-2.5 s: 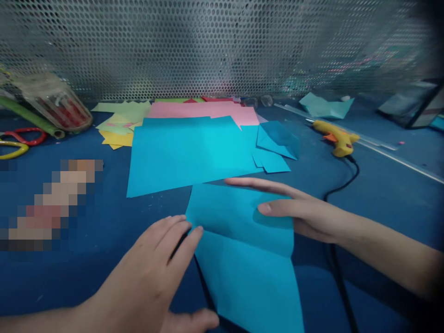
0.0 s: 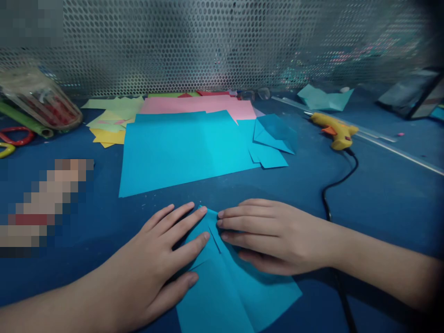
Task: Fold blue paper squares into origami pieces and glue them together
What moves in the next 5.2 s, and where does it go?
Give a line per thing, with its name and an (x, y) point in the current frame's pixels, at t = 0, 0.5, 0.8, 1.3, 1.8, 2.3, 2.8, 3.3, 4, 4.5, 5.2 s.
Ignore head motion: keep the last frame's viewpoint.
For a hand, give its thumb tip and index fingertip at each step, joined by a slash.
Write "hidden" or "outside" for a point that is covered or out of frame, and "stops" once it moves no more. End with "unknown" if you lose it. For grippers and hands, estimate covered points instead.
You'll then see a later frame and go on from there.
creased blue origami paper square: (230, 278) (229, 277) (229, 275) (229, 275) (229, 276) (229, 278) (230, 278) (230, 278) (231, 278) (222, 279) (218, 280)
left hand: (189, 265)/(215, 239) (186, 261)/(209, 239) (186, 261)/(211, 240) (192, 265)/(209, 239) (188, 264)/(207, 239) (192, 268)/(209, 242) (188, 269)/(209, 236) (187, 273)/(209, 236) (187, 276)/(210, 239) (180, 264)/(211, 240) (192, 269)/(211, 265)
right hand: (241, 252)/(223, 243) (238, 268)/(225, 247) (236, 274)/(219, 243) (236, 275)/(209, 232) (233, 278)/(202, 221) (233, 275)/(202, 220) (236, 279)/(202, 222) (237, 279)/(204, 225) (257, 254)/(273, 259) (246, 232)/(235, 232) (239, 219)/(224, 219)

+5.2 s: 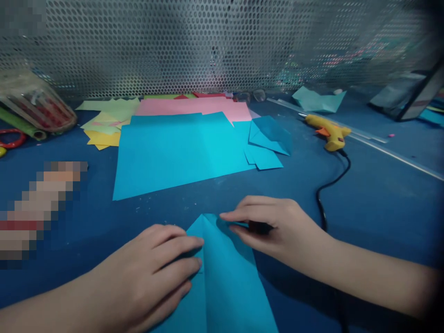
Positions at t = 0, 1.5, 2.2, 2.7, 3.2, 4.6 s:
left hand: (185, 274)/(205, 269) (180, 266)/(202, 240) (165, 259)/(203, 244) (184, 270)/(205, 242) (176, 263)/(204, 242) (177, 269)/(203, 245)
right hand: (234, 222)/(219, 222) (237, 252)/(210, 239) (236, 250)/(209, 239) (235, 236)/(215, 230) (238, 244)/(218, 242) (246, 246)/(221, 238)

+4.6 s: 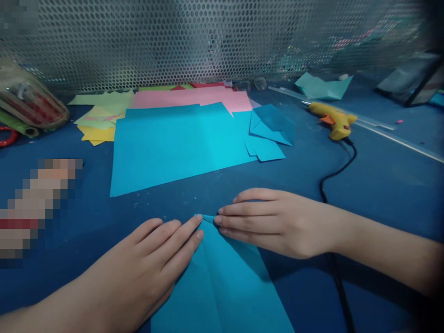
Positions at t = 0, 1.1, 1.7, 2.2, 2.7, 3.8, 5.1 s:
left hand: (176, 265)/(203, 240) (176, 259)/(206, 235) (173, 258)/(205, 227) (183, 265)/(208, 221) (184, 264)/(209, 219) (190, 268)/(198, 217) (187, 269)/(199, 218)
right hand: (247, 240)/(221, 232) (244, 234)/(220, 235) (245, 240)/(225, 235) (244, 240)/(225, 235) (243, 243)/(223, 238) (239, 236)/(227, 237) (250, 230)/(270, 248)

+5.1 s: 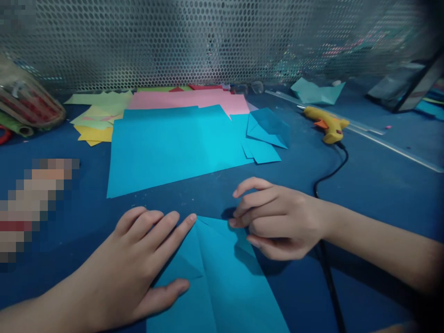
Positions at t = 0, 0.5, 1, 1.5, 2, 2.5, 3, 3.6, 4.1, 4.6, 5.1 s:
creased blue origami paper square: (210, 282) (210, 281) (207, 282) (207, 285) (234, 263) (227, 230) (199, 205) (183, 205) stops
left hand: (185, 270)/(197, 220) (181, 271)/(188, 221) (181, 267)/(193, 227) (184, 267)/(203, 229) (177, 254)/(192, 226) (188, 256)/(186, 244) (188, 264)/(193, 250) (188, 272)/(201, 252) (190, 266)/(212, 247) (194, 271)/(204, 256) (184, 280)/(196, 267)
right hand: (246, 231)/(266, 249) (218, 228)/(235, 221) (216, 254)/(208, 244) (220, 265)/(214, 246) (213, 298)/(230, 247) (216, 279)/(222, 274) (242, 219)/(230, 227) (229, 225)/(227, 227) (216, 207)/(225, 218) stops

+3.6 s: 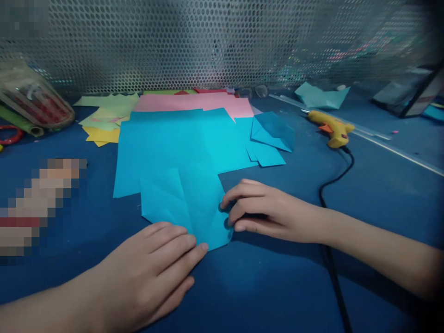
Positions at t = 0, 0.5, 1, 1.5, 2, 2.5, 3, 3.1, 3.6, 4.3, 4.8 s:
left hand: (194, 272)/(206, 253) (195, 266)/(217, 248) (199, 272)/(209, 257) (189, 280)/(200, 268) (190, 280)/(211, 263) (202, 297)/(211, 264) (202, 299)/(214, 265) (196, 301)/(212, 269) (170, 332)/(206, 282) (182, 313)/(207, 278) (73, 174)/(18, 143)
right hand: (234, 226)/(232, 229) (221, 209)/(230, 219) (221, 208)/(232, 219) (222, 208)/(233, 220) (223, 207)/(234, 217) (221, 209)/(237, 221) (221, 210)/(236, 221) (222, 210)/(236, 220) (221, 209)/(235, 220) (234, 227)/(224, 230) (229, 221)/(223, 232)

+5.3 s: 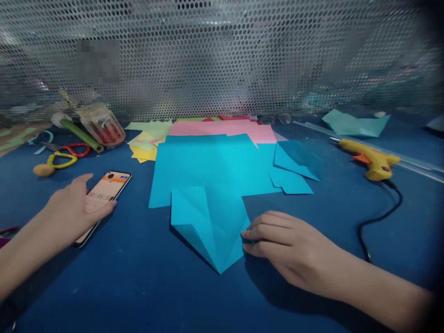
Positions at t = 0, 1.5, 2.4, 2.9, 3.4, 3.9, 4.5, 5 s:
creased blue origami paper square: (211, 223) (209, 224) (216, 225) (217, 227) (219, 238) (229, 271) (228, 278) (225, 269)
right hand: (258, 240)/(245, 254) (243, 251)/(239, 247) (233, 261)/(239, 238) (236, 233)/(238, 225) (245, 220)/(236, 214) (237, 228)/(236, 208) (255, 238)/(242, 234) (251, 253)/(231, 247)

